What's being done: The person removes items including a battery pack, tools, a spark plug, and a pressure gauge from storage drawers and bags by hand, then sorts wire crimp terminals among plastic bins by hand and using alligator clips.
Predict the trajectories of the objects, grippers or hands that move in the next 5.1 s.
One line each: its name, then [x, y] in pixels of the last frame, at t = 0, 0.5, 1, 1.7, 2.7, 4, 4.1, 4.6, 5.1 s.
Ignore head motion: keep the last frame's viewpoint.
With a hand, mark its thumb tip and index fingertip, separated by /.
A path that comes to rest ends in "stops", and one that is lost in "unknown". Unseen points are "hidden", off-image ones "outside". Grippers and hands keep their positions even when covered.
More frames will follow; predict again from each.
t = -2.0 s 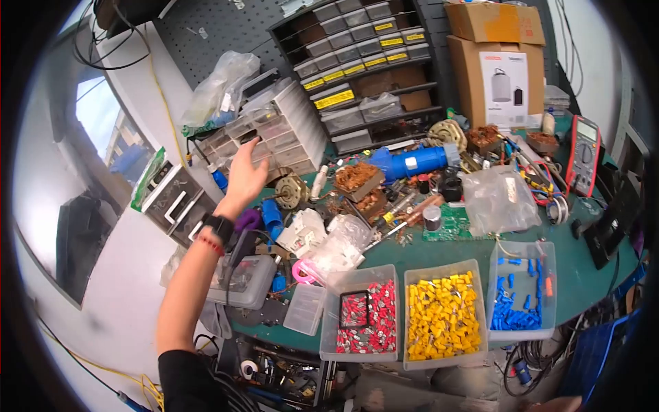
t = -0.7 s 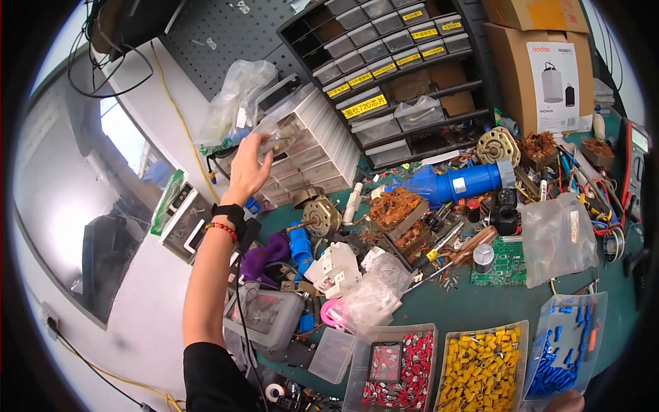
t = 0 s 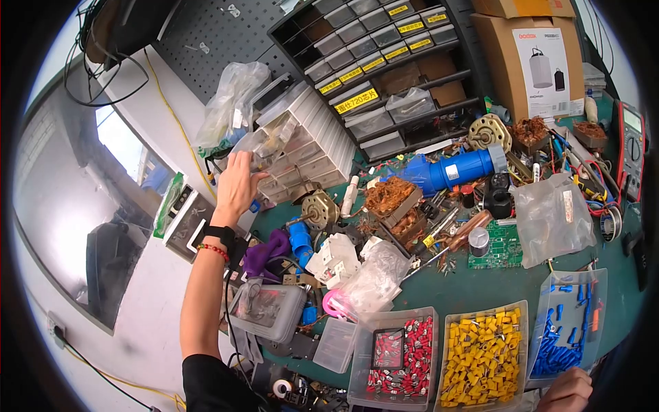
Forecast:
clear plastic drawer: [268, 143] [257, 184] [283, 251] [414, 370] stops
beige wheel with metal shaft: hidden [261, 176] [287, 236] [427, 351] [406, 367] outside outside outside outside
NGK spark plug box: hidden [281, 169] [321, 227] [469, 364] stops
left hand: [266, 173]/[251, 158] [249, 215]/[237, 198] [262, 312]/[255, 304] outside outside/[327, 389] outside outside outside outside

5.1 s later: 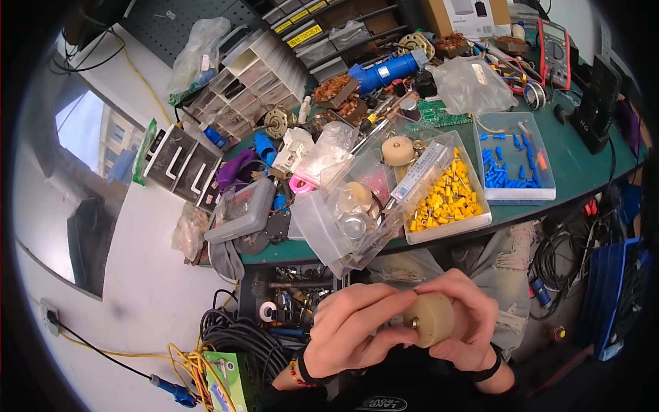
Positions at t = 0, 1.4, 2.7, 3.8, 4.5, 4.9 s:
beige wheel with metal shaft: [429, 319] [425, 297] [356, 236] hidden hidden hidden
left hand: [421, 327]/[409, 288] [412, 298]/[408, 292] [367, 269]/[341, 206] [380, 186]/[377, 164] [418, 182]/[402, 164] [407, 185]/[398, 175]
right hand: [423, 357]/[423, 285] [438, 318]/[413, 272] [440, 297]/[400, 291] [392, 321]/[368, 329] [372, 319]/[362, 326] [371, 322]/[360, 329]

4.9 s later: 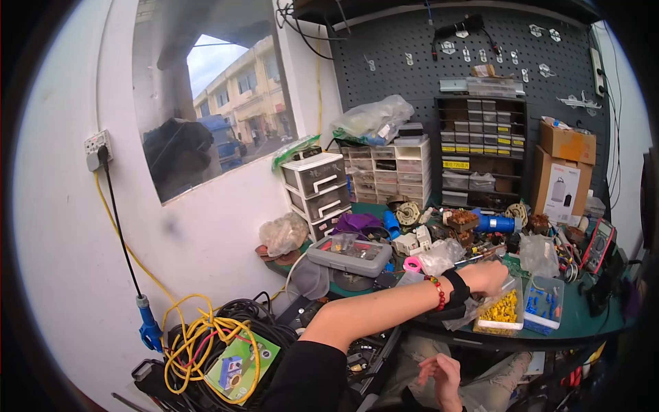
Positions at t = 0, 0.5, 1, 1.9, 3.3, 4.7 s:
NGK spark plug box: [498, 296] [500, 278] [500, 254] [486, 363] [480, 352] [483, 354]
left hand: [491, 292]/[488, 286] [499, 284]/[487, 274] [504, 251]/[491, 250] [476, 372]/[485, 353] [483, 356]/[480, 337] [479, 349]/[485, 336]
right hand: [442, 358]/[422, 367] [449, 357]/[428, 365] [451, 356]/[430, 365] [511, 356]/[493, 351] [475, 364]/[489, 352] [475, 364]/[491, 358]

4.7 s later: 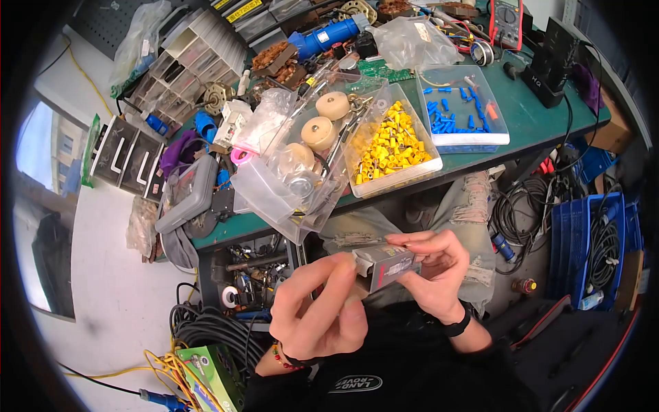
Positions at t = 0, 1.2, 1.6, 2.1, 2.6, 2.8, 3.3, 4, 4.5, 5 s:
NGK spark plug box: [385, 266] [450, 257] [435, 245] [441, 240] [448, 273] [459, 254] [467, 230] [470, 234] [464, 231] [466, 245]
spark plug with cardboard sleeve: hidden hidden hidden hidden hidden hidden [398, 256] [387, 266] [391, 249] [407, 263]
left hand: [354, 291]/[349, 265] [405, 267]/[430, 245] [381, 260]/[413, 243] [392, 244]/[410, 235] [403, 249]/[431, 252] [402, 254]/[430, 259] [388, 265]/[398, 242] [361, 268]/[376, 246] [371, 248]/[390, 228] [401, 265]/[412, 253]
right hand: [390, 272]/[412, 250] [464, 282]/[487, 213] [463, 246]/[471, 204] [472, 239]/[474, 198] [443, 289]/[477, 235] [481, 266]/[496, 210] [508, 226]/[500, 188] [504, 232]/[493, 189] [504, 236]/[503, 196] [504, 247]/[506, 201]

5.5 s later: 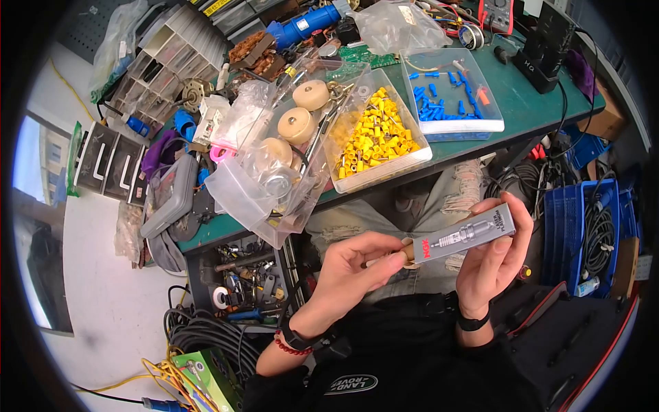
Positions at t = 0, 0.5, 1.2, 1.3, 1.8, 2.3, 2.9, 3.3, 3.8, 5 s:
NGK spark plug box: [462, 235] [480, 223] [470, 264] [464, 273] [457, 305] [441, 330] [456, 285] [460, 294] [456, 307] [450, 301]
spark plug with cardboard sleeve: [393, 257] [399, 259] [395, 276] [394, 280] [385, 294] [359, 349] [369, 321] [381, 316] [379, 333] [369, 323]
left hand: [397, 260]/[404, 245] [407, 270]/[409, 251] [401, 284]/[409, 260] [404, 291]/[412, 264] [391, 303]/[396, 272] [372, 357]/[368, 344] [371, 332]/[371, 307] [375, 329]/[373, 304] [364, 339]/[369, 323] [376, 334]/[369, 300]
right hand: [506, 241]/[507, 190] [526, 226]/[520, 186] [469, 262]/[458, 220] [439, 267]/[436, 240] [426, 296]/[417, 279] [407, 327]/[396, 303] [421, 281]/[417, 261] [421, 294]/[420, 273] [418, 306]/[415, 290] [414, 305]/[415, 282]

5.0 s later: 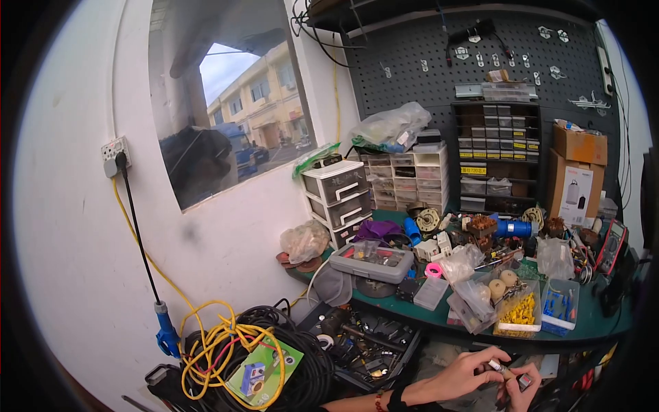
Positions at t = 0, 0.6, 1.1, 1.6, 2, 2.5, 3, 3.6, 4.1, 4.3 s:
NGK spark plug box: [523, 382] [516, 383] [513, 380] [505, 377] [513, 381] [516, 383] stops
spark plug with cardboard sleeve: [499, 369] [498, 368] [494, 358] [486, 356] [493, 362] [503, 369] [505, 366] [508, 369] [500, 369] [500, 368]
left hand: [499, 375]/[507, 357] [498, 372]/[501, 366] [497, 363]/[500, 355] [488, 362]/[491, 355] [496, 368]/[499, 362] [502, 372]/[508, 363] [506, 371]/[508, 365] [503, 371]/[511, 358] [501, 364]/[501, 363] [503, 361]/[501, 360]
right hand: [510, 377]/[512, 372] [504, 378]/[501, 377] [503, 371]/[500, 367] [494, 369]/[493, 365] [503, 374]/[502, 369] [506, 379]/[504, 378] [510, 379]/[506, 375] [509, 383]/[512, 375] [503, 382]/[511, 373] [501, 383]/[511, 374]

